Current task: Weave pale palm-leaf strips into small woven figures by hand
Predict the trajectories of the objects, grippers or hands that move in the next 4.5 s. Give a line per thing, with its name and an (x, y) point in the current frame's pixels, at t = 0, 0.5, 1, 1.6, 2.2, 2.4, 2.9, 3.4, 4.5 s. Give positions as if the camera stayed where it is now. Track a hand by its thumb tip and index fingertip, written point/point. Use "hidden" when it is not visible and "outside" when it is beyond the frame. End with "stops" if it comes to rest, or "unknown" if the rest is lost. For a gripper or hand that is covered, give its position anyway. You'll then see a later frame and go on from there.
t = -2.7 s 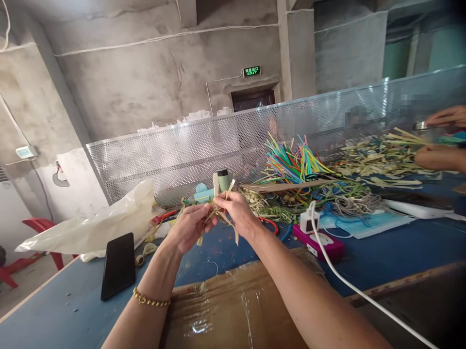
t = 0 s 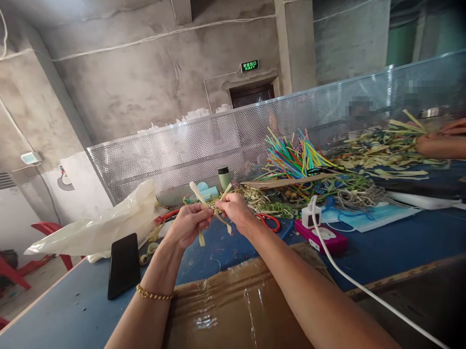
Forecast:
left hand: (217, 210)/(211, 217) (213, 209)/(211, 209) (212, 209)/(207, 203) (215, 211)/(213, 206) (217, 214)/(212, 219) (217, 216)/(213, 220) (215, 212)/(213, 217) (210, 216)/(206, 222) (214, 208)/(215, 221)
right hand: (217, 204)/(220, 209) (216, 198)/(218, 204) (208, 210)/(212, 210) (210, 203)/(214, 208) (212, 206)/(214, 210) (213, 206)/(214, 209) (213, 202)/(217, 206) (212, 216)/(214, 216) (213, 210)/(217, 215)

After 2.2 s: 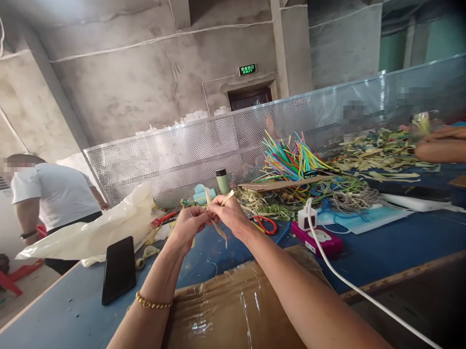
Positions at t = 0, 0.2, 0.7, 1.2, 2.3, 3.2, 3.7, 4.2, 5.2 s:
left hand: (214, 216)/(209, 221) (214, 218)/(210, 222) (212, 214)/(210, 219) (207, 218)/(203, 224) (211, 209)/(212, 223) (206, 208)/(203, 211) (207, 209)/(205, 212) (213, 213)/(215, 214) (211, 212)/(213, 214)
right hand: (209, 208)/(211, 212) (210, 208)/(211, 211) (210, 203)/(214, 208) (209, 218)/(211, 218) (210, 212)/(214, 216) (205, 209)/(210, 214) (204, 209)/(213, 218) (213, 206)/(219, 212) (212, 203)/(216, 214)

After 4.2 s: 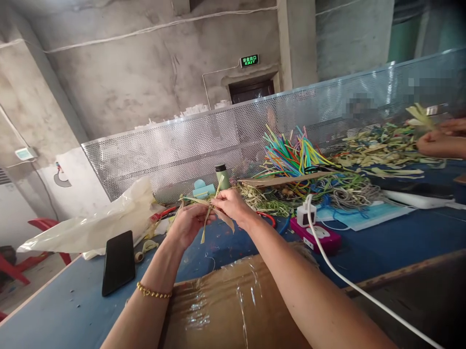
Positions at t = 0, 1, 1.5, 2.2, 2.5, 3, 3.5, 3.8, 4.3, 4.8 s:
pale palm-leaf strip weaving: (210, 204) (209, 204) (211, 206) (211, 211) (213, 212) (211, 212) (203, 210) stops
left hand: (212, 208)/(213, 209) (209, 208)/(212, 209) (212, 208)/(212, 210) (218, 225)/(216, 227) (222, 221)/(216, 230) (219, 217)/(215, 227) (207, 213)/(206, 220) (207, 209)/(207, 212) (202, 211)/(201, 212) (206, 204)/(204, 208)
right hand: (212, 201)/(217, 207) (211, 198)/(215, 209) (209, 208)/(213, 212) (209, 204)/(211, 208) (210, 206)/(214, 208) (209, 201)/(208, 202) (203, 204)/(201, 209) (205, 205)/(204, 209) (205, 207)/(205, 215) (204, 207)/(202, 213)

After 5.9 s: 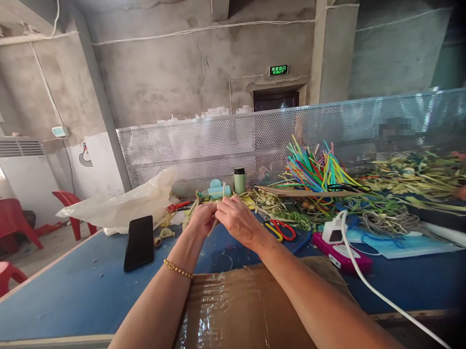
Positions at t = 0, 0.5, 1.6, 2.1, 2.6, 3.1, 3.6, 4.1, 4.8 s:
pale palm-leaf strip weaving: (218, 207) (220, 208) (232, 203) (232, 202) (226, 202) (225, 202) (222, 200) (223, 203) (228, 204)
left hand: (226, 206)/(219, 208) (226, 212)/(221, 209) (233, 204)/(229, 207) (235, 203)/(228, 205) (227, 202)/(222, 203) (227, 202)/(224, 205) (224, 201)/(223, 202) (225, 201)/(223, 203) (232, 206)/(230, 206)
right hand: (218, 215)/(221, 221) (220, 211)/(221, 218) (233, 201)/(237, 204) (234, 200)/(237, 205) (235, 202)/(231, 205) (226, 206)/(236, 215) (228, 205)/(221, 204) (233, 202)/(227, 205) (235, 200)/(234, 202)

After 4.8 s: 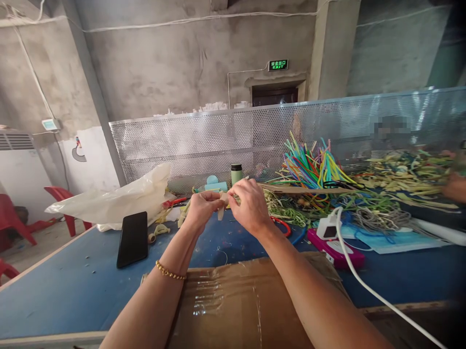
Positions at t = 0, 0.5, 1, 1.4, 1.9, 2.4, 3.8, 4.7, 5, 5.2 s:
right hand: (231, 196)/(229, 198) (232, 194)/(231, 196) (233, 195)/(231, 196) (232, 196)/(231, 200) (229, 194)/(230, 193) (229, 193)/(227, 194) (238, 182)/(232, 183) (235, 192)/(234, 192) stops

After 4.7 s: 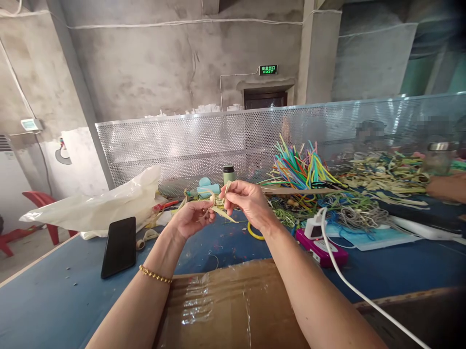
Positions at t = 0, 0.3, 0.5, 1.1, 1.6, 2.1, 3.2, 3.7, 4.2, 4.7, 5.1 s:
left hand: (214, 205)/(214, 201) (213, 204)/(212, 201) (212, 203)/(212, 199) (213, 202)/(213, 199) (214, 202)/(215, 201) (213, 201)/(214, 199) (213, 200)/(215, 199) (218, 202)/(216, 207) (220, 201)/(217, 207) (221, 204)/(217, 208) (221, 208)/(216, 213)
right hand: (224, 195)/(223, 195) (226, 191)/(224, 191) (227, 194)/(224, 194) (223, 195)/(225, 193) (218, 199)/(216, 197) (218, 199)/(217, 196) (221, 189)/(218, 190) (215, 197)/(217, 202) (220, 199)/(228, 209) (218, 201)/(221, 209) (220, 204)/(221, 201)

